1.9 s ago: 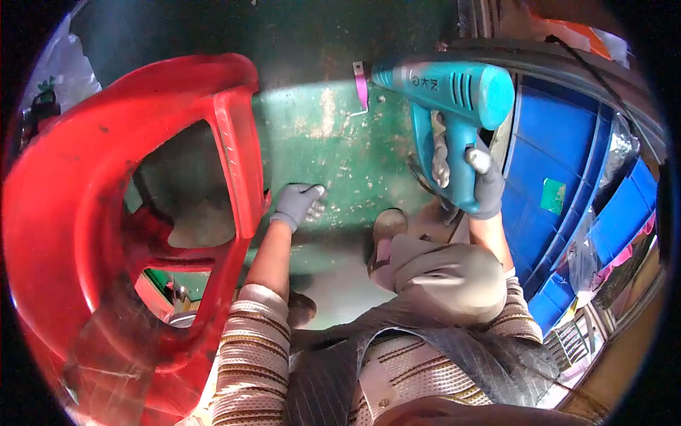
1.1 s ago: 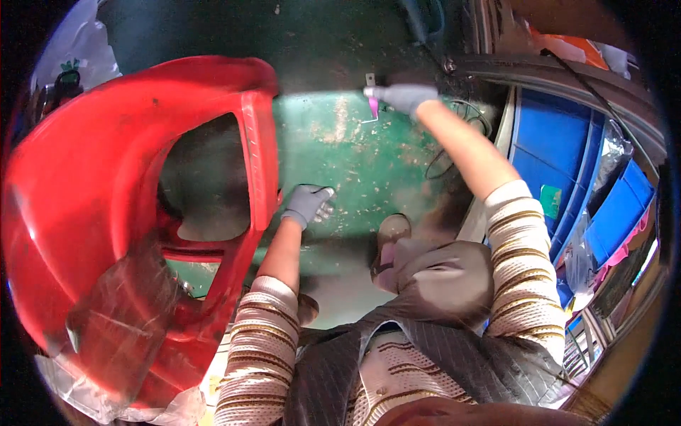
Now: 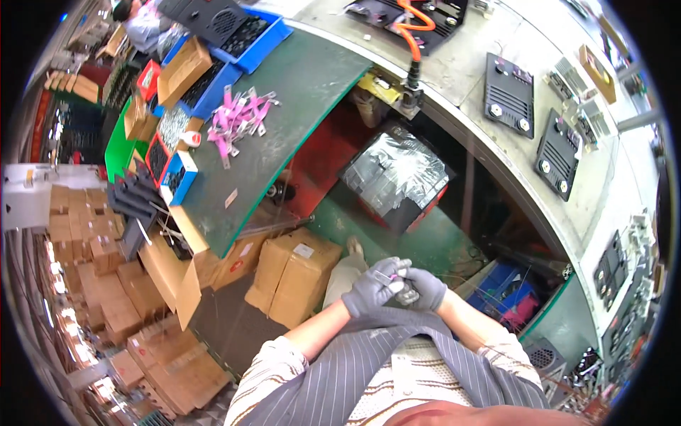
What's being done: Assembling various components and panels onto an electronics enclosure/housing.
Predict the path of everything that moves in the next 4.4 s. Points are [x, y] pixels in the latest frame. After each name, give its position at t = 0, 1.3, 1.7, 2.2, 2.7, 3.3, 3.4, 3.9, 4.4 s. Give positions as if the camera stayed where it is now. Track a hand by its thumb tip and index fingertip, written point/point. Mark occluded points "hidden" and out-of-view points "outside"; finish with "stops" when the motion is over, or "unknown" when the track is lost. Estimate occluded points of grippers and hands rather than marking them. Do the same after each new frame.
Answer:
pink-sleeved metal bracket: [396, 280] [220, 189] [232, 154] [204, 172] [190, 155] hidden hidden hidden hidden
bunch of pink-sleeved metal brackets: hidden hidden hidden hidden hidden [208, 124] [203, 125] [206, 133] [198, 151]
left hand: [406, 286]/[412, 265] [230, 185]/[224, 179] [240, 156]/[236, 158] [218, 171]/[216, 168] [208, 149]/[206, 143] [208, 124]/[209, 118] [207, 124]/[209, 119] [220, 130]/[219, 129] [201, 149]/[211, 146]
right hand: [400, 272]/[400, 278] [258, 118]/[245, 110] [256, 105]/[254, 98] [267, 131]/[260, 132] [254, 130]/[265, 117] [221, 114]/[223, 106] [218, 112]/[218, 105] [211, 123]/[204, 117] [190, 133]/[179, 131]

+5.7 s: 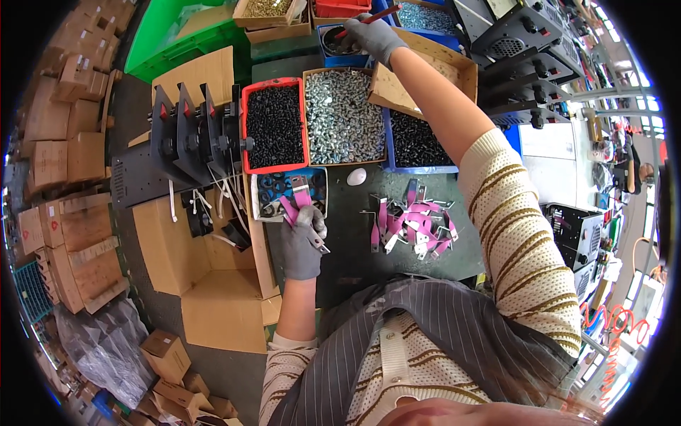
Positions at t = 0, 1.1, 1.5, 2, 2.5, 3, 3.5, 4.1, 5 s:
bunch of pink-sleeved metal brackets: [301, 210] [375, 237] [396, 264] [352, 281] [370, 309] [378, 314] [388, 326] [404, 280] [427, 94]
red-handled brush: [367, 20] [499, 229] [514, 274] [557, 319] [566, 349] [569, 347] [574, 349] [578, 304] [548, 243]
left hand: [308, 207]/[316, 212] [383, 254]/[378, 235] [405, 275]/[399, 251] [369, 286]/[359, 270] [388, 314]/[370, 290] [393, 321]/[379, 301] [404, 328]/[397, 314] [416, 284]/[411, 275] [401, 199]/[406, 197]
right hand: [348, 24]/[349, 36] [436, 209]/[411, 171] [445, 252]/[439, 221] [554, 286]/[525, 280] [544, 316]/[519, 316] [558, 314]/[526, 314] [557, 313]/[526, 313] [551, 279]/[524, 283] [532, 233]/[524, 222]

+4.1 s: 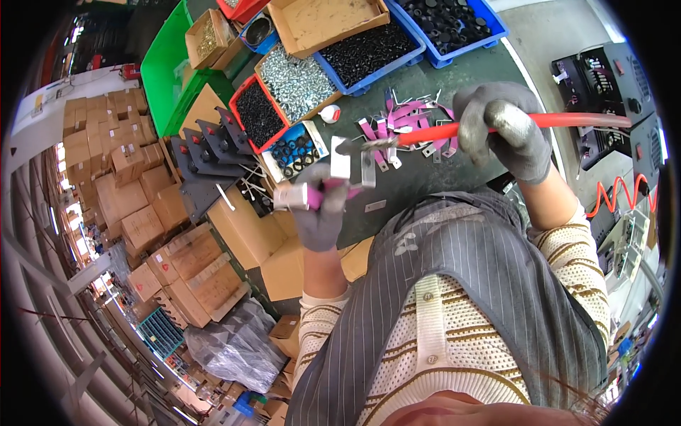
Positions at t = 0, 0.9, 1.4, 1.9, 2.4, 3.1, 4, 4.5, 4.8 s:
bunch of pink-sleeved metal brackets: [330, 183] [324, 23] [324, 23] [324, 23] [324, 23] [324, 23] hidden hidden hidden
red-handled brush: [484, 125] [508, 85] [496, 100] [515, 134] [507, 135] [526, 128] [513, 108] [511, 114] [498, 116]
bunch of pink-sleeved metal brackets: hidden [363, 124] [370, 155] [380, 155] [385, 126] [369, 100] hidden hidden hidden
bunch of pink-sleeved metal brackets: hidden hidden hidden hidden hidden hidden [377, 134] [353, 142] [360, 147]
left hand: [343, 183]/[340, 177] [359, 115]/[372, 110] [381, 161]/[375, 143] [389, 158]/[386, 141] [389, 136]/[378, 105] [379, 105]/[367, 77] [399, 143]/[369, 145] [374, 147]/[366, 139] [377, 165]/[385, 153]
right hand: [503, 116]/[475, 140] [516, 80]/[499, 71] [529, 100]/[510, 101] [530, 152]/[517, 148] [520, 150]/[503, 146] [536, 136]/[524, 136] [515, 105]/[499, 101] [515, 113]/[499, 108] [507, 110]/[475, 103]

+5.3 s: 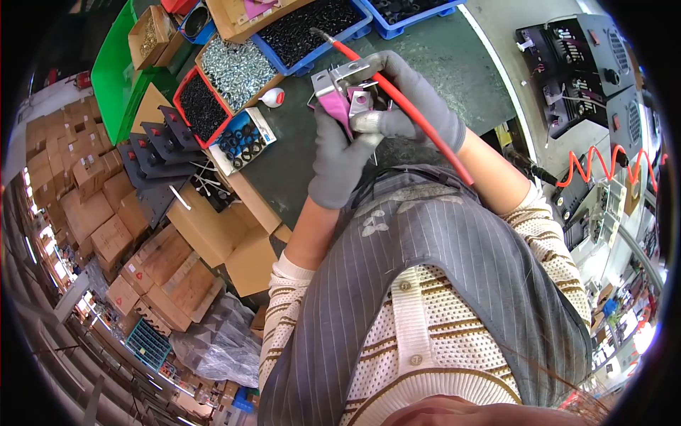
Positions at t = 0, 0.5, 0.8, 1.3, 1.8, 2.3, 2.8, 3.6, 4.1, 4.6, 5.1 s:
red-handled brush: [398, 97] [415, 78] [409, 73] [468, 71] [464, 85] [491, 87] [486, 110] [499, 120] [493, 119] [480, 75] [493, 92]
bunch of pink-sleeved metal brackets: [343, 98] [353, 107] [343, 102] [310, 104] [313, 109] [296, 117] [303, 120] [308, 138] [308, 137] [316, 149] [321, 153]
left hand: [377, 127]/[347, 85] [362, 120]/[371, 89] [359, 122]/[368, 105] [328, 118]/[333, 104] [329, 128]/[334, 121] [298, 119]/[313, 109] [322, 126]/[327, 123] [318, 151]/[321, 130] [318, 154]/[322, 132] [324, 167]/[330, 152] [331, 169]/[335, 156]
right hand: [357, 127]/[362, 74] [386, 101]/[388, 62] [393, 97]/[388, 63] [492, 73]/[481, 66] [471, 97]/[455, 88] [508, 99]/[495, 94] [478, 134]/[472, 124] [551, 156]/[517, 140] [525, 134]/[516, 133] [530, 85]/[511, 78] [536, 90]/[518, 90]

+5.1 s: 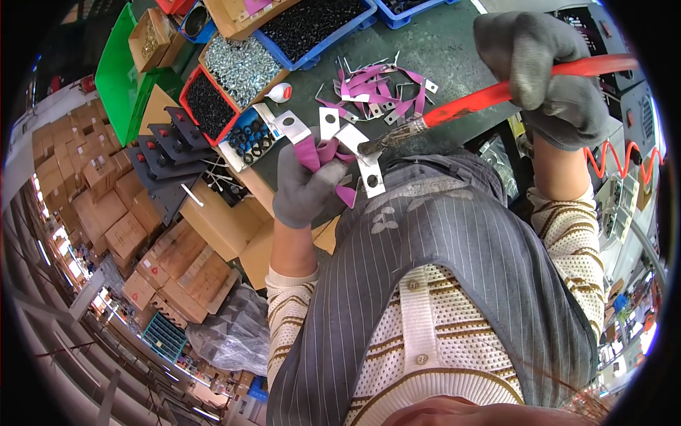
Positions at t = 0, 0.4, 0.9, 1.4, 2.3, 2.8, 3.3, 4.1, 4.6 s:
red-handled brush: [505, 91] [514, 90] [498, 59] [483, 73] [475, 101] [466, 69] [477, 122] [485, 81] [507, 44]
bunch of pink-sleeved metal brackets: [329, 151] [314, 157] [327, 167] [330, 169] [354, 165] [351, 158] [356, 154] [351, 124] outside
left hand: [339, 168]/[343, 154] [333, 183]/[328, 132] [338, 172]/[342, 154] [345, 176]/[345, 159] [357, 172]/[358, 154] [354, 168]/[354, 149] [344, 161]/[347, 142] [352, 129]/[345, 112] outside
right hand: [552, 91]/[532, 89] [547, 101]/[527, 102] [564, 83]/[538, 69] [520, 91]/[496, 84] [537, 131]/[526, 133] [584, 105]/[521, 85] [503, 145]/[490, 130] [513, 84]/[487, 72] [527, 41]/[506, 31]

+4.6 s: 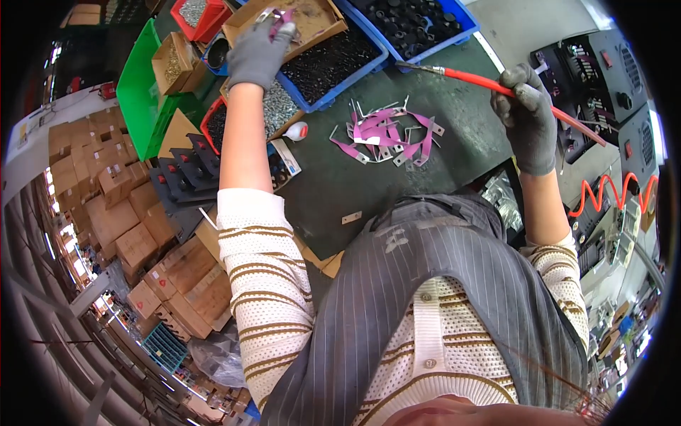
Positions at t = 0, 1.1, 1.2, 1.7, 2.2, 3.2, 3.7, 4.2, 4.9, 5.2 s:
red-handled brush: [505, 91] [496, 113] [495, 111] [490, 112] [486, 106] [424, 69] [237, 17] [244, 13] [400, 123] [451, 177]
bunch of pink-sleeved metal brackets: [280, 21] [266, 51] stops
bunch of pink-sleeved metal brackets: hidden [333, 125] [341, 121] [354, 125] [345, 146] [358, 124] [302, 163] [285, 162] [278, 180] [295, 199]
left hand: [290, 26]/[272, 22] [327, 126]/[325, 118] [340, 117]/[345, 109] [347, 129]/[356, 116] [350, 151]/[344, 141] [359, 125]/[361, 115] [306, 171]/[317, 155] [287, 165]/[300, 152] [295, 179]/[292, 167] [313, 197]/[312, 189]
right hand: [525, 87]/[505, 77] [509, 107]/[492, 101] [507, 107]/[490, 100] [498, 105]/[481, 100] [491, 99]/[475, 95] [435, 61]/[413, 61] [222, 28]/[229, 31] [234, 9]/[235, 18] [430, 50]/[435, 93] [506, 114]/[493, 149]

